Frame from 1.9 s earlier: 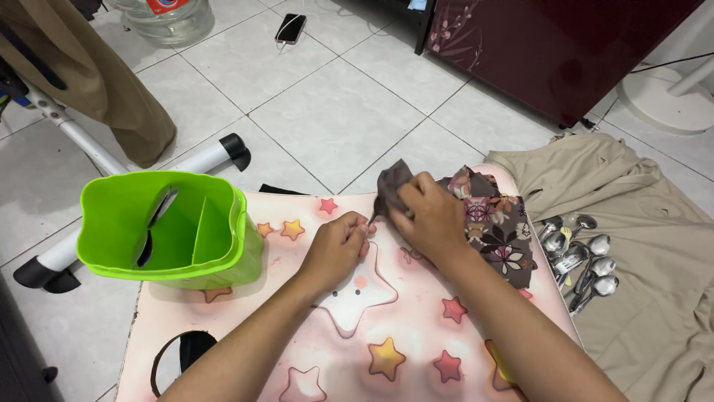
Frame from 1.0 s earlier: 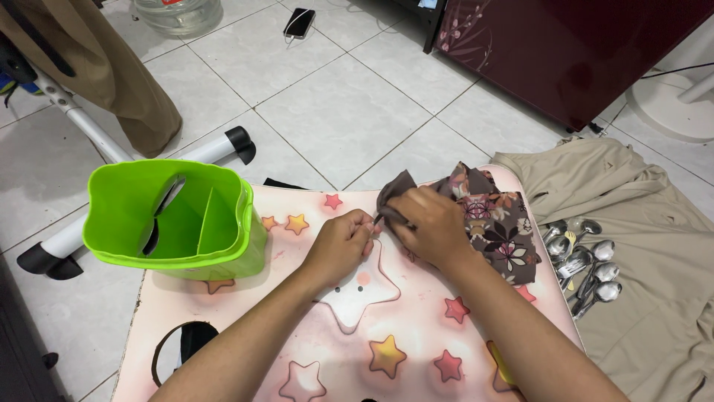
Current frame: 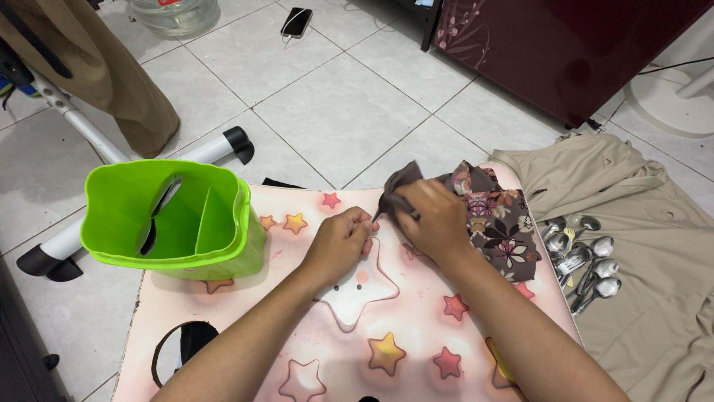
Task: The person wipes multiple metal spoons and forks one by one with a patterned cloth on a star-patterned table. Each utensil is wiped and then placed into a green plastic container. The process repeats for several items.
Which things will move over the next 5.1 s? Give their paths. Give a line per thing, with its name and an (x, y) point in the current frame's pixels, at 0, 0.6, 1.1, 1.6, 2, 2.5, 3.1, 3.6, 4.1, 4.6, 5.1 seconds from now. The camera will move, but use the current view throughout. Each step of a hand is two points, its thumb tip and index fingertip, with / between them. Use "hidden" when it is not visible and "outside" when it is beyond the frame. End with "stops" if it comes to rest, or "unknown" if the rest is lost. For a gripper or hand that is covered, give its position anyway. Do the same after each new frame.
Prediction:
brown floral cloth: (477, 214) (477, 212) (478, 211) (498, 213) (483, 210) stops
left hand: (366, 223)/(374, 234) (367, 223)/(374, 233) (367, 223)/(375, 233) (364, 220)/(380, 217) (374, 228)/(383, 221) (372, 229)/(380, 223) (372, 232)/(381, 226) (372, 232)/(380, 227) (372, 230)/(381, 224) stops
right hand: (395, 205)/(397, 194) (389, 214)/(390, 204) (391, 212)/(390, 204) (427, 178)/(434, 170) (395, 208)/(394, 199) (402, 208)/(401, 198) (401, 213)/(399, 202) (409, 201)/(409, 191) (409, 204)/(409, 193) (399, 221)/(396, 205) (411, 207)/(410, 190)

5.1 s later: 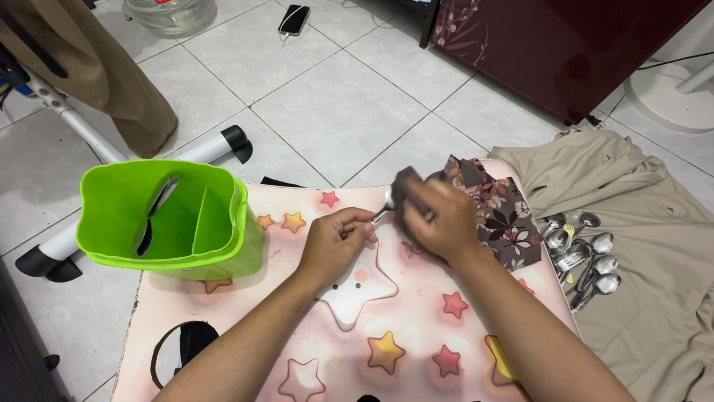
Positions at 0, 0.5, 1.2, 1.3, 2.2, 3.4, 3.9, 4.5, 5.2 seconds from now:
metal spoon: (378, 214) (376, 214) (370, 220) (373, 217) (397, 200) (408, 195) (405, 188) (404, 192) (401, 197)
left hand: (368, 227)/(377, 220) (367, 226)/(376, 219) (367, 226)/(372, 219) (368, 223)/(373, 214) (370, 221)/(374, 237) (372, 223)/(375, 240) (370, 221)/(379, 244) stops
right hand: (407, 205)/(406, 189) (407, 202)/(404, 184) (384, 217)/(375, 198) (384, 211)/(376, 196) (402, 200)/(400, 196) (388, 217)/(376, 212) (388, 221)/(373, 211) (391, 209)/(385, 202) (387, 210)/(385, 204)

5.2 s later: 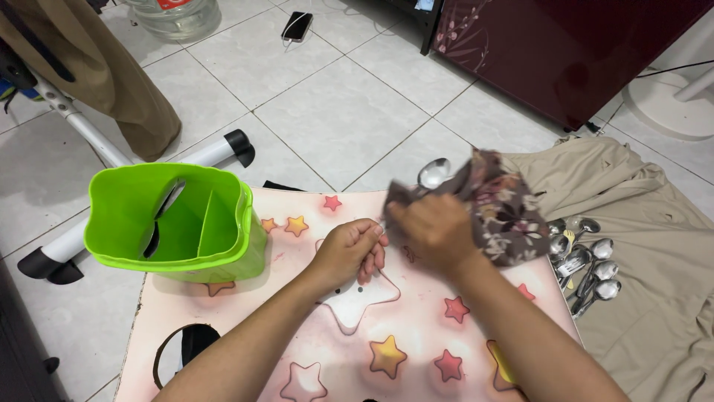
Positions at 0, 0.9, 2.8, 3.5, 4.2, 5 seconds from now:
brown floral cloth: (485, 207) (456, 206) (494, 212) (468, 213) stops
metal spoon: (406, 202) (351, 188) (172, 217) hidden hidden hidden
metal spoon: hidden hidden hidden hidden (572, 292) (376, 213)
left hand: (379, 228)/(386, 245) (338, 238)/(337, 241) (189, 286)/(204, 232) (411, 297)/(424, 294) (420, 311)/(426, 305) (382, 249)/(395, 256)
right hand: (393, 215)/(391, 210) (394, 253)/(411, 231) (402, 236)/(417, 207) (575, 286)/(575, 290) (571, 296)/(574, 300) (374, 223)/(381, 228)

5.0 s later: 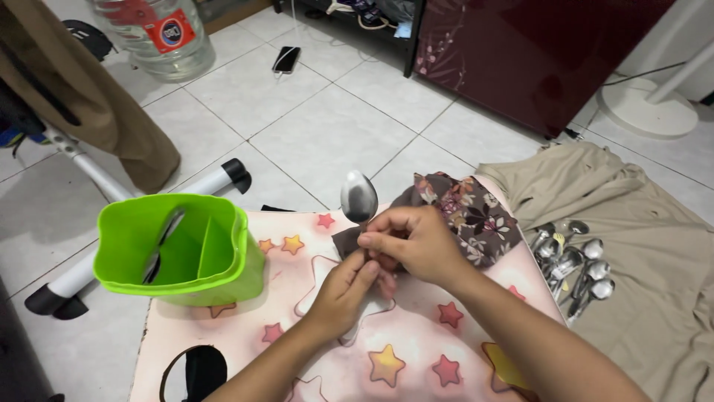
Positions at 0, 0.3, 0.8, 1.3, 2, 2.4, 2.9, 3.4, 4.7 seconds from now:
metal spoon: (364, 229) (323, 209) (359, 236) (367, 235) (370, 244) (370, 239) stops
left hand: (372, 263)/(386, 268) (328, 236)/(347, 238) (349, 251)/(365, 262) (355, 261)/(368, 275) (358, 262)/(366, 278) (356, 263)/(365, 278) (356, 261)/(365, 277) (358, 262)/(368, 276) (355, 249)/(364, 262)
right hand: (362, 238)/(369, 243) (369, 269)/(361, 230) (390, 223)/(378, 202) (403, 214)/(394, 197) (406, 238)/(382, 217) (406, 231)/(386, 206) (400, 239)/(383, 215) (406, 226)/(391, 203) (388, 225)/(386, 212)

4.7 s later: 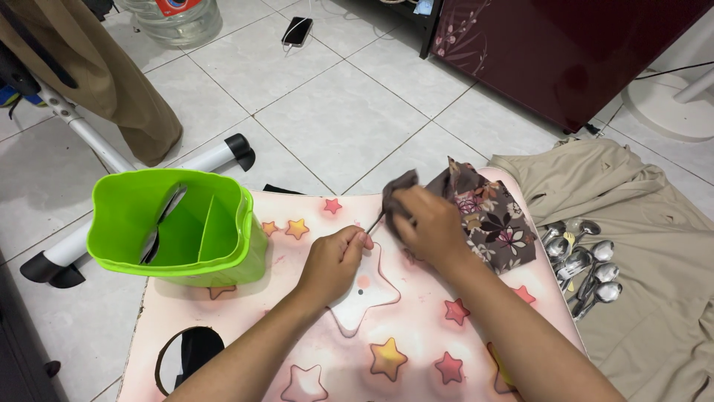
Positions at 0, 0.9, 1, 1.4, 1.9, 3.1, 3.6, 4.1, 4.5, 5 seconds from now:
brown floral cloth: (471, 212) (469, 212) (471, 213) (468, 210) (456, 210) (457, 217) (459, 218) (460, 219) (489, 215) (463, 213)
metal spoon: (374, 224) (374, 222) (374, 222) (372, 222) (373, 216) (398, 208) (398, 205) (397, 203) (398, 208) (396, 199)
left hand: (361, 235)/(370, 249) (359, 234)/(368, 249) (359, 233)/(368, 249) (359, 233)/(368, 249) (354, 233)/(361, 252) (360, 235)/(367, 258) (359, 235)/(369, 254) (360, 233)/(369, 256) (366, 233)/(383, 234) (367, 236)/(374, 239)
right hand: (396, 212)/(395, 198) (394, 206)/(396, 192) (396, 206)/(398, 193) (389, 212)/(391, 199) (361, 242)/(360, 217) (373, 238)/(363, 226) (368, 241)/(363, 222) (365, 242)/(364, 216) (392, 212)/(404, 194) (376, 236)/(370, 225)

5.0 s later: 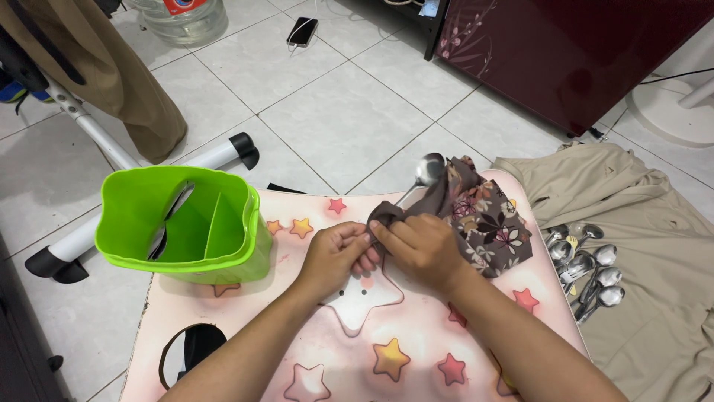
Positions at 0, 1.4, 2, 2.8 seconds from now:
metal spoon: (400, 201) (394, 204) (385, 223) (29, 182)
left hand: (371, 237)/(378, 240) (367, 232)/(376, 236) (382, 244)/(386, 237) (77, 179)/(73, 163)
right hand: (381, 238)/(375, 227) (390, 226)/(386, 199) (410, 214)/(411, 190) (417, 194)/(430, 174)

